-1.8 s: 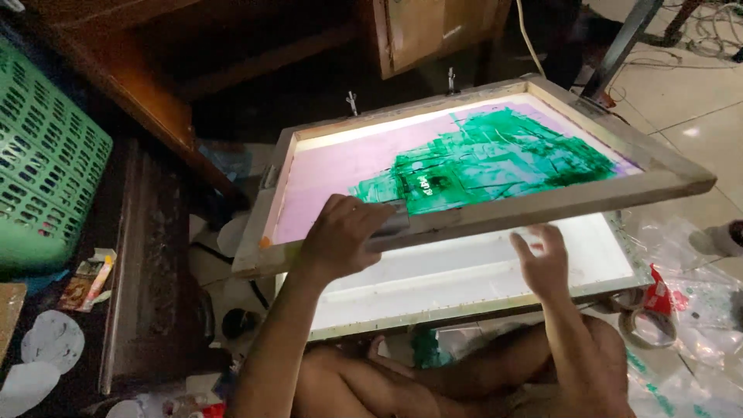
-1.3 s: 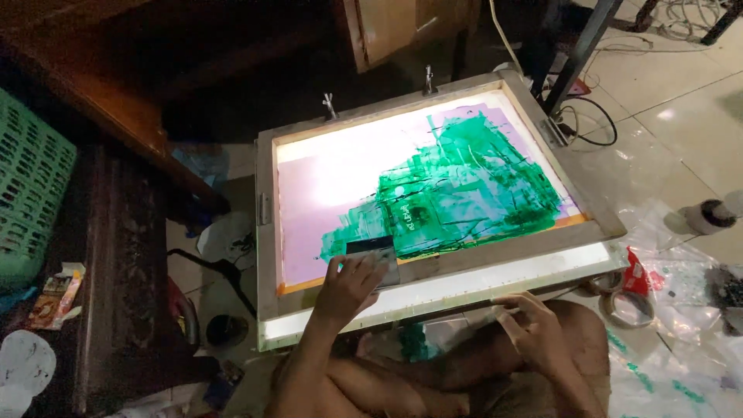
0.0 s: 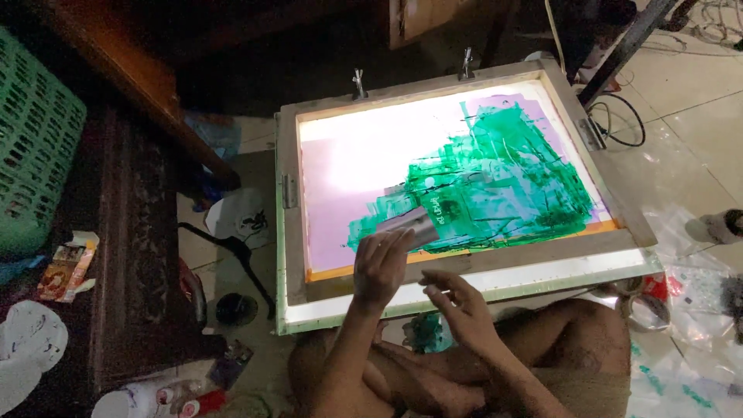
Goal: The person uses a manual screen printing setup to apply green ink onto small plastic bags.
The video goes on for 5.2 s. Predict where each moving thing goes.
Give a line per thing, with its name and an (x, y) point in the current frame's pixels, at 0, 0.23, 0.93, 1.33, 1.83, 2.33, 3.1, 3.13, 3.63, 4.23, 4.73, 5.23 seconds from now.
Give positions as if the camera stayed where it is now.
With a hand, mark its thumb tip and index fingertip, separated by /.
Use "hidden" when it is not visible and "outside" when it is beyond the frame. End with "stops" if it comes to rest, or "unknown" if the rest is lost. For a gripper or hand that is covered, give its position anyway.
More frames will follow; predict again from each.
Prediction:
small metal squeegee: (409, 230) (426, 237) (472, 182) (440, 170) (449, 176) (431, 167) (436, 165) (436, 161) (432, 165) (425, 152) (427, 177) (433, 201)
left hand: (406, 243)/(411, 232) (430, 259)/(431, 252) (467, 276)/(462, 269) (460, 275)/(460, 268) (462, 275)/(461, 268) (460, 273)/(460, 264) (467, 273)/(458, 267) (467, 272)/(458, 268) (470, 271)/(459, 267) (468, 268)/(457, 265) (467, 267)/(453, 272) (464, 273)/(456, 269)
right hand: (433, 295)/(427, 278) (443, 262)/(435, 251) (482, 181)/(490, 179) (444, 175)/(438, 165) (474, 180)/(462, 176) (454, 167)/(446, 164) (453, 157)/(451, 166) (455, 154)/(452, 163) (449, 163)/(446, 167) (442, 148)/(437, 151) (444, 170)/(446, 179) (446, 192)/(451, 205)

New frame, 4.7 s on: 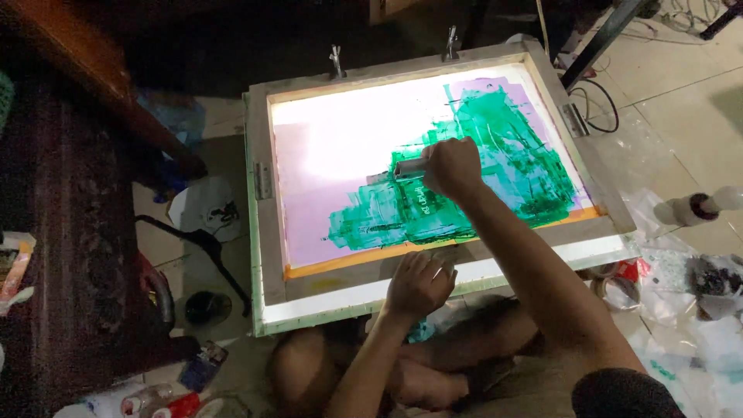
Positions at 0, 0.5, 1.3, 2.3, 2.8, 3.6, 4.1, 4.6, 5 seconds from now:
small metal squeegee: (413, 168) (421, 194) (441, 211) (421, 177) (442, 219) (475, 205) (383, 258) (379, 250) (381, 244)
left hand: (458, 265)/(444, 269) (454, 270)/(446, 266) (455, 273)/(449, 266) (455, 274)/(444, 269) (453, 277)/(444, 271) (451, 277)/(445, 274) (386, 288)/(375, 272) (392, 284)/(394, 253) (395, 267)/(402, 248)
right hand: (431, 161)/(433, 171) (435, 185)/(440, 199) (457, 209)/(460, 213) (439, 171)/(441, 179) (459, 216)/(461, 216) (488, 223)/(487, 208) (393, 265)/(379, 256) (452, 268)/(457, 241) (468, 273)/(473, 287)

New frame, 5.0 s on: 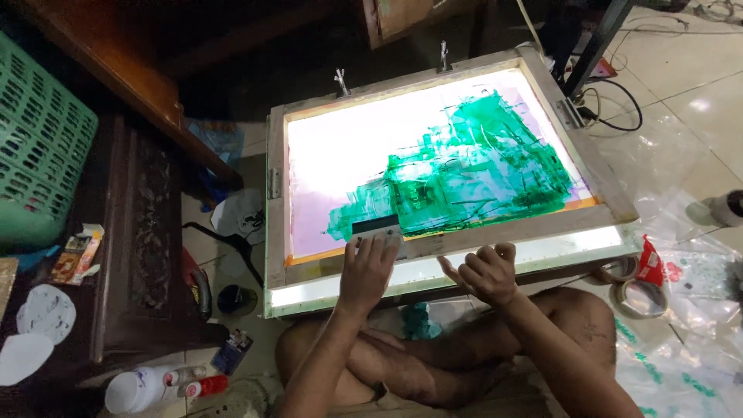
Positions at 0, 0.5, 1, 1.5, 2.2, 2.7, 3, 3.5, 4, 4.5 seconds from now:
wooden screen printing frame: (432, 163) (436, 156) (443, 150) (436, 151) (432, 158) (432, 158) (427, 159) (423, 156) (418, 158) (383, 133)
small metal squeegee: (378, 237) (373, 222) (377, 203) (375, 203) (375, 216) (382, 224) (381, 229) (380, 229) stops
small clear plastic bag with green print: hidden hidden hidden hidden (425, 266) (435, 276) (448, 296) (462, 308) (469, 311) (555, 345)
left hand: (393, 259)/(396, 239) (381, 242)/(390, 220) (377, 225)/(389, 194) (375, 226)/(386, 196) (377, 238)/(389, 214) (385, 242)/(395, 224) (386, 251)/(396, 231) stops
right hand: (459, 263)/(465, 276) (441, 255)/(458, 236) (467, 216)/(478, 221) (474, 225)/(473, 227) (446, 287)/(449, 290) (449, 297)/(454, 295) (471, 306)/(471, 312) (497, 311)/(493, 309) (524, 320)/(513, 313) (605, 345)/(597, 344)

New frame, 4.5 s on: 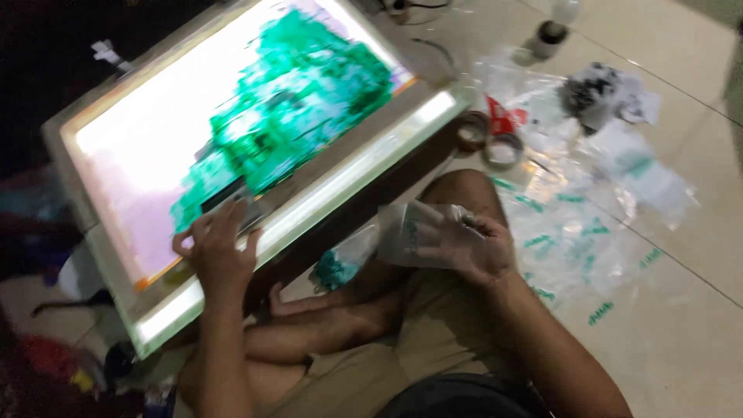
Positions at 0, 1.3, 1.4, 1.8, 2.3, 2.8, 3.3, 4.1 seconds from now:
small metal squeegee: (232, 207) (225, 202) (231, 197) (214, 202) (219, 203) (198, 200) (240, 199) (235, 206)
small clear plastic bag with green print: (430, 238) (565, 323) (572, 338) (624, 338) (645, 336) hidden hidden hidden
left hand: (263, 234)/(247, 204) (242, 235)/(228, 200) (246, 229)/(232, 193) (329, 237)/(323, 214) (239, 227)/(223, 197) (236, 222)/(214, 194) (281, 222)/(264, 198) (321, 255)/(304, 230)
right hand: (469, 216)/(459, 218) (577, 311)/(574, 319) (587, 332)/(583, 339) (659, 361)/(657, 363) (685, 367)/(699, 369) (454, 211)/(452, 200) (364, 255)/(367, 252) (318, 223)/(332, 237)

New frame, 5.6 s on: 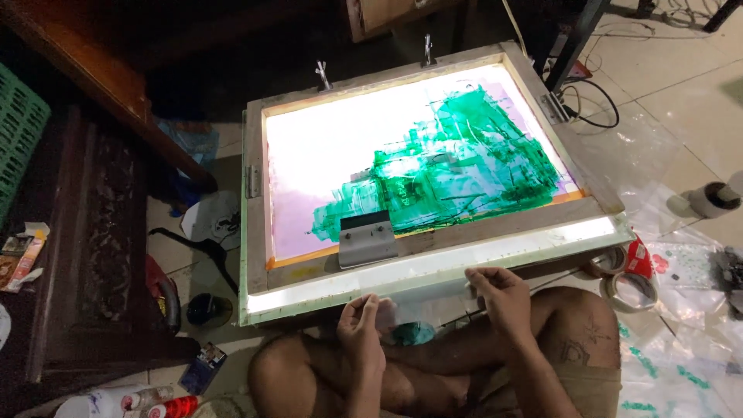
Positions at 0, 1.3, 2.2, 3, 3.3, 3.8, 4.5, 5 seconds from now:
small blank clear plastic bag: (427, 302) (473, 321) (475, 304) hidden hidden (397, 352) (403, 345) (422, 350)
left hand: (371, 299)/(372, 296) (462, 337)/(458, 277) (416, 348)/(417, 339) (294, 311)/(342, 247) (297, 310)/(344, 250) (310, 338)/(343, 260) (336, 353)/(362, 277) (400, 364)/(403, 358)
right hand: (471, 275)/(470, 278) (477, 321)/(476, 310) (505, 289)/(523, 288) (431, 380)/(395, 329) (428, 394)/(389, 345) (411, 354)/(399, 346) (405, 340)/(403, 341) (438, 312)/(434, 307)

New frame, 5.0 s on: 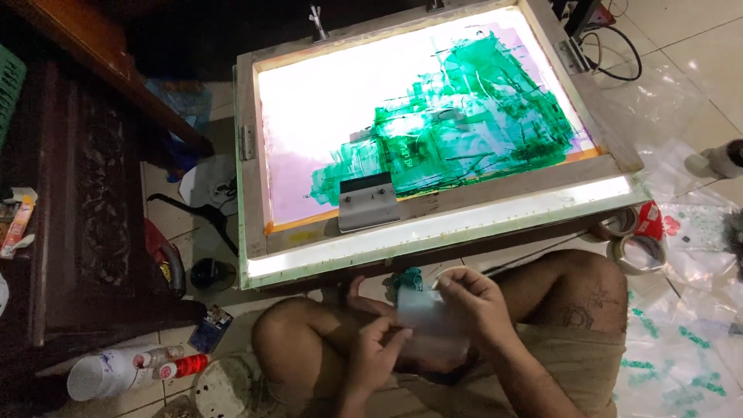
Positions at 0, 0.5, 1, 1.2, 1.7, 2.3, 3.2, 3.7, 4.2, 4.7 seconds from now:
small blank clear plastic bag: (430, 323) (402, 302) (418, 306) (422, 307) (420, 318) (417, 323) (412, 334) (408, 332) (414, 334) (423, 299)
left hand: (407, 336)/(410, 329) (386, 333)/(392, 327) (404, 319)/(405, 314) (409, 323)/(409, 317) (407, 329)/(410, 320) (406, 336)/(418, 315) (404, 337)/(413, 312) (401, 339)/(411, 314) (406, 345)/(414, 318) (407, 318)/(419, 293)
right hand: (447, 285)/(443, 281) (463, 303)/(457, 292) (459, 300)/(449, 279) (454, 308)/(452, 301) (457, 306)/(457, 292) (454, 306)/(453, 292) (459, 296)/(446, 266) (449, 300)/(446, 281) (454, 304)/(447, 287) (468, 288)/(466, 252)

